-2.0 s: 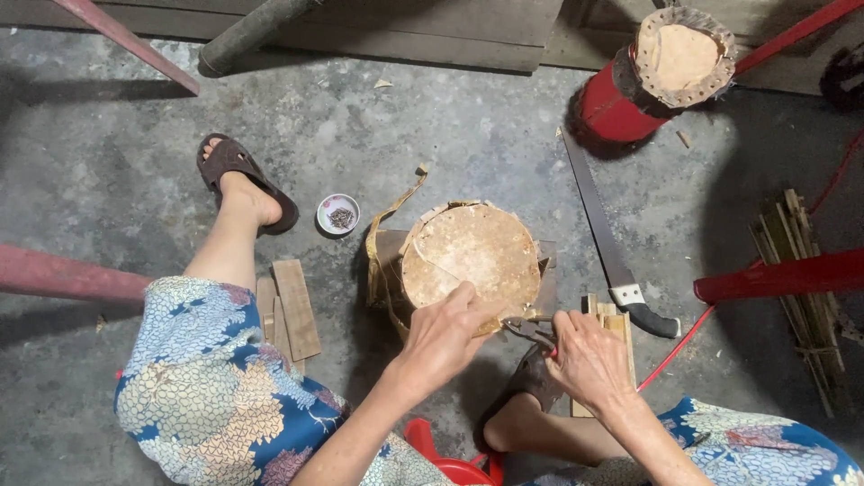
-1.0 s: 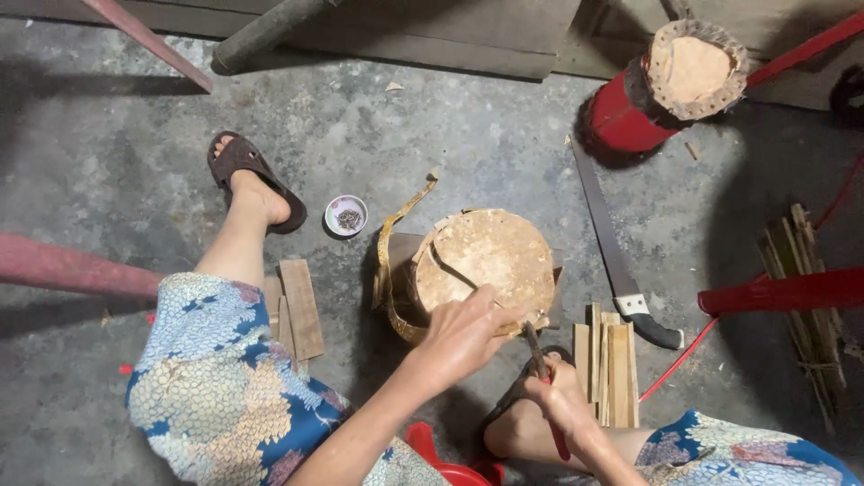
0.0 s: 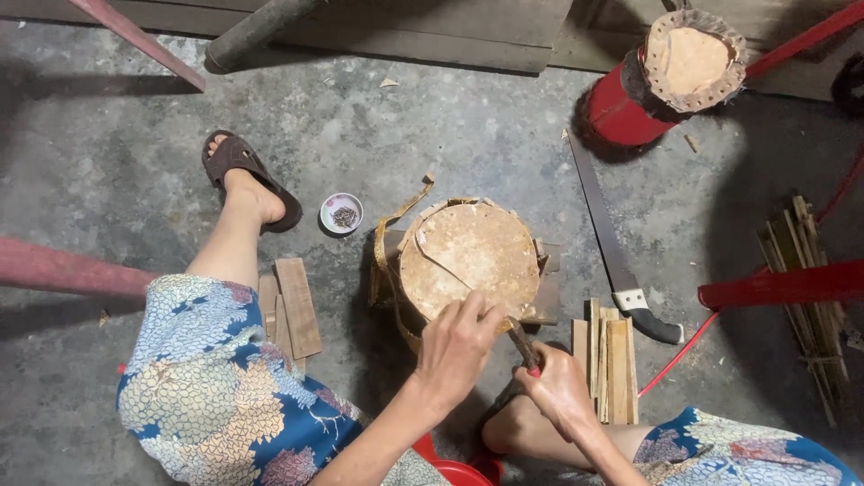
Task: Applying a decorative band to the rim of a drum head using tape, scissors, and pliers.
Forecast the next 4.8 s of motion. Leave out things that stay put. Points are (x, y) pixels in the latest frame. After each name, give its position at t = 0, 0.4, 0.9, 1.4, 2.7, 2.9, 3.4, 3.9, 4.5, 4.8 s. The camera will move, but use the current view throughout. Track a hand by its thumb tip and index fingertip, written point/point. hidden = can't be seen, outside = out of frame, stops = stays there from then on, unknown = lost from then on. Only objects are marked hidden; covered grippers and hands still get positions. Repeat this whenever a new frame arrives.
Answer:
red-handled pliers: (528, 356) (531, 372) (532, 361) (540, 359) (548, 349) (546, 350) (529, 349) (539, 350) (564, 337) (552, 337)
long yellow band: (385, 270) (384, 266) (388, 260) (386, 252) (370, 253) stops
right hand: (524, 374)/(532, 384) (508, 385)/(511, 370) (542, 387)/(546, 352) (545, 392)/(540, 349) (552, 386)/(548, 341) (543, 382)/(540, 344) (537, 381)/(530, 350) (543, 382)/(536, 340) (569, 354)/(572, 315) (558, 349)/(563, 317)

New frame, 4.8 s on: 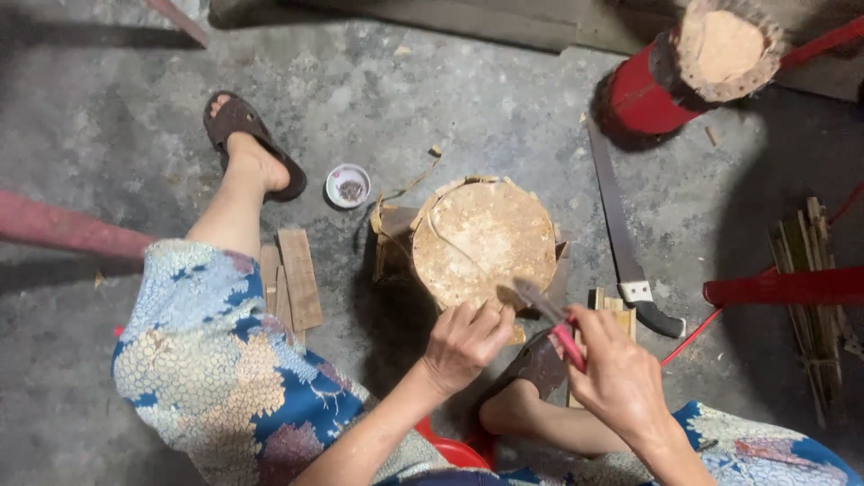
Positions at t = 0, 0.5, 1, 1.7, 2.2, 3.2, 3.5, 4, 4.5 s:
red-handled pliers: (560, 329) (576, 330) (564, 336) (584, 332) (578, 333) (567, 319) (568, 316) (565, 318) (545, 331)
long yellow band: (379, 232) (382, 234) (381, 235) (345, 240) (342, 280) stops
left hand: (501, 311)/(506, 305) (491, 319)/(516, 302) (498, 310)/(518, 302) (355, 265)/(357, 255) (515, 315)/(511, 303) (513, 313)/(512, 295) (516, 312)/(514, 292) (520, 310)/(521, 306) (515, 308)/(516, 313)
right hand: (566, 342)/(572, 310) (573, 369)/(577, 321) (565, 373)/(571, 325) (575, 365)/(591, 322) (569, 363)/(584, 322) (544, 346)/(545, 308) (547, 343)/(549, 304) (544, 341)/(549, 307) (549, 352)/(557, 312)

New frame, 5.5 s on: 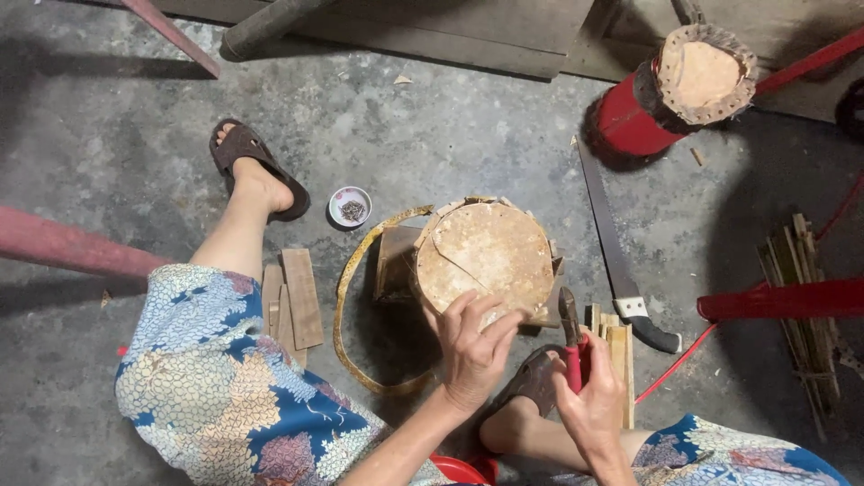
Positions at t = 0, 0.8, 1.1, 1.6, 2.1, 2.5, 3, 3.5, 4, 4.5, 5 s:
red-handled pliers: (572, 347) (548, 352) (542, 350) (557, 343) (552, 362) (560, 355) (553, 351) (574, 354) (541, 345) (572, 350) (534, 340)
left hand: (521, 320)/(524, 318) (504, 322)/(511, 330) (505, 322)/(506, 335) (508, 325)/(513, 320) (507, 325)/(508, 321) (517, 321)/(518, 312) (511, 316)/(517, 309) (509, 314)/(517, 306) (509, 314)/(515, 303) (499, 322)/(497, 323) (493, 323)/(497, 320)
right hand: (554, 364)/(575, 330) (550, 372)/(561, 335) (546, 364)/(556, 336) (548, 366)/(568, 328) (552, 380)/(568, 337) (554, 373)/(573, 339) (550, 368)/(569, 341) (565, 371)/(586, 339) (542, 362)/(552, 353) (563, 357)/(585, 329) (537, 354)/(551, 353)

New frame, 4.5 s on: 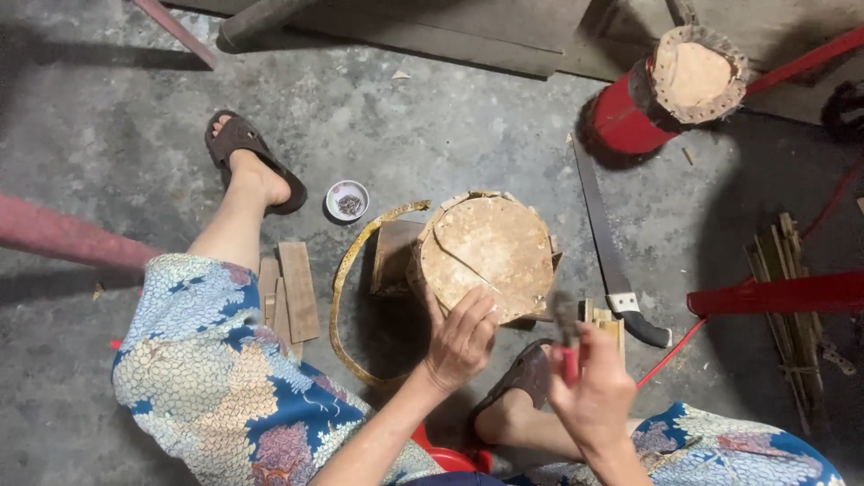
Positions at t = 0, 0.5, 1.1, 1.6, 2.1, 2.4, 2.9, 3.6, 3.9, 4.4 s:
red-handled pliers: (568, 343) (531, 334) (604, 326) (584, 269) (576, 273) (581, 276) (575, 281) (580, 274) (583, 276) (627, 295)
left hand: (497, 316)/(495, 317) (490, 317)/(495, 314) (503, 327)/(492, 313) (436, 263)/(408, 232) (428, 258)/(421, 231) (422, 267)/(419, 236) (402, 240)/(431, 217) (466, 330)/(454, 269) (468, 325)/(456, 280) (471, 335)/(450, 279)
right hand: (560, 350)/(581, 323) (533, 348)/(547, 347) (571, 336)/(579, 324) (544, 275)/(556, 265) (540, 282)/(551, 271) (547, 290)/(554, 275) (550, 290)/(547, 280) (552, 284)/(551, 276) (555, 284)/(555, 276) (623, 284)/(613, 285)

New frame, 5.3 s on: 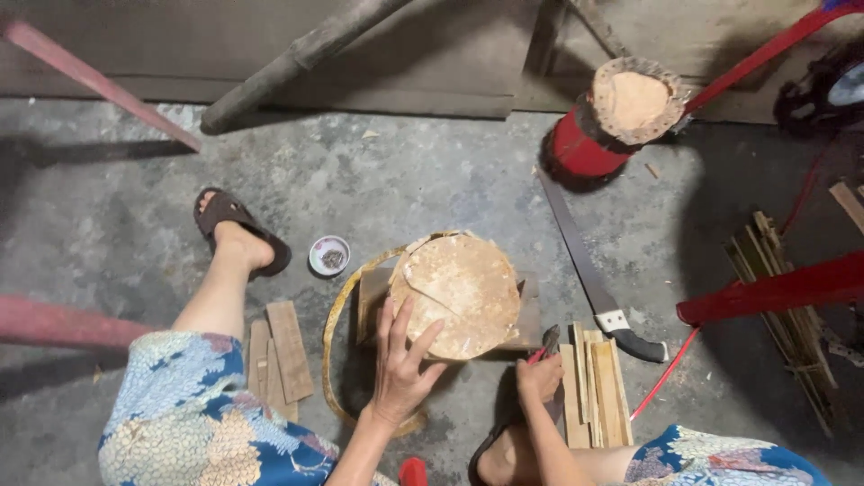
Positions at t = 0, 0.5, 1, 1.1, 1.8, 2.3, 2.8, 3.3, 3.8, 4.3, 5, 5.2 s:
roll of clear tape: hidden outside outside outside (417, 373) (433, 372) (450, 407) (451, 403) (434, 386) (429, 384) (415, 381) (412, 377)
left hand: (444, 361)/(443, 323) (461, 363)/(459, 327) outside outside (366, 372)/(380, 357) (380, 336)/(398, 346) (405, 364)/(437, 357) (455, 449)/(444, 420) (456, 424)/(448, 364) (470, 422)/(472, 396) (455, 413)/(453, 415) (467, 418)/(461, 403)

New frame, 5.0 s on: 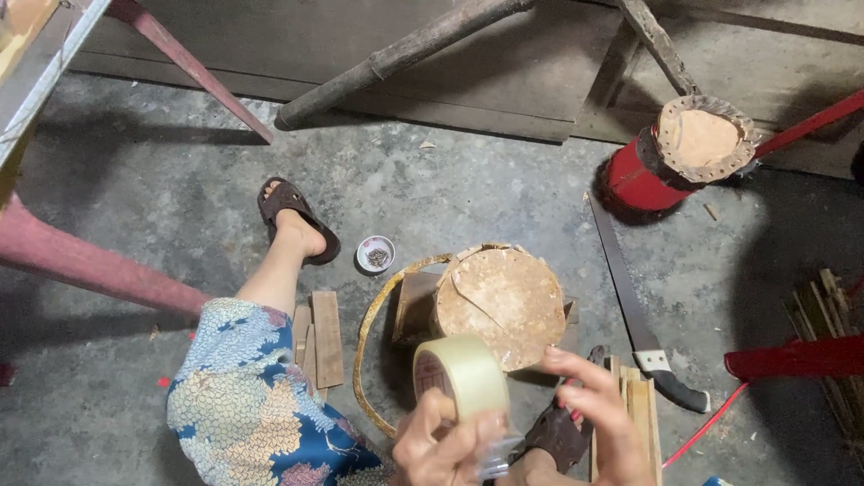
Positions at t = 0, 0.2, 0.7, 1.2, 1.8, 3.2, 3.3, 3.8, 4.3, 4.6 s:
roll of clear tape: (460, 383) (456, 381) (481, 380) (508, 429) (450, 366) (404, 356) (418, 353) (422, 410) (411, 394) (419, 386)
left hand: (496, 423)/(493, 425) (505, 431)/(501, 414) (504, 426)/(467, 389) (497, 386)/(556, 371) (428, 339)/(447, 332) (327, 294)/(399, 286) (365, 342)/(424, 290) (436, 449)/(435, 411) (448, 413)/(422, 390) (451, 418)/(432, 415)
right hand: (530, 454)/(557, 396) (478, 471)/(507, 448) (518, 453)/(533, 440) (518, 454)/(526, 442) (515, 470)/(526, 469) outside outside (620, 430)/(621, 430) (628, 409)/(631, 402) (629, 387)/(634, 381)

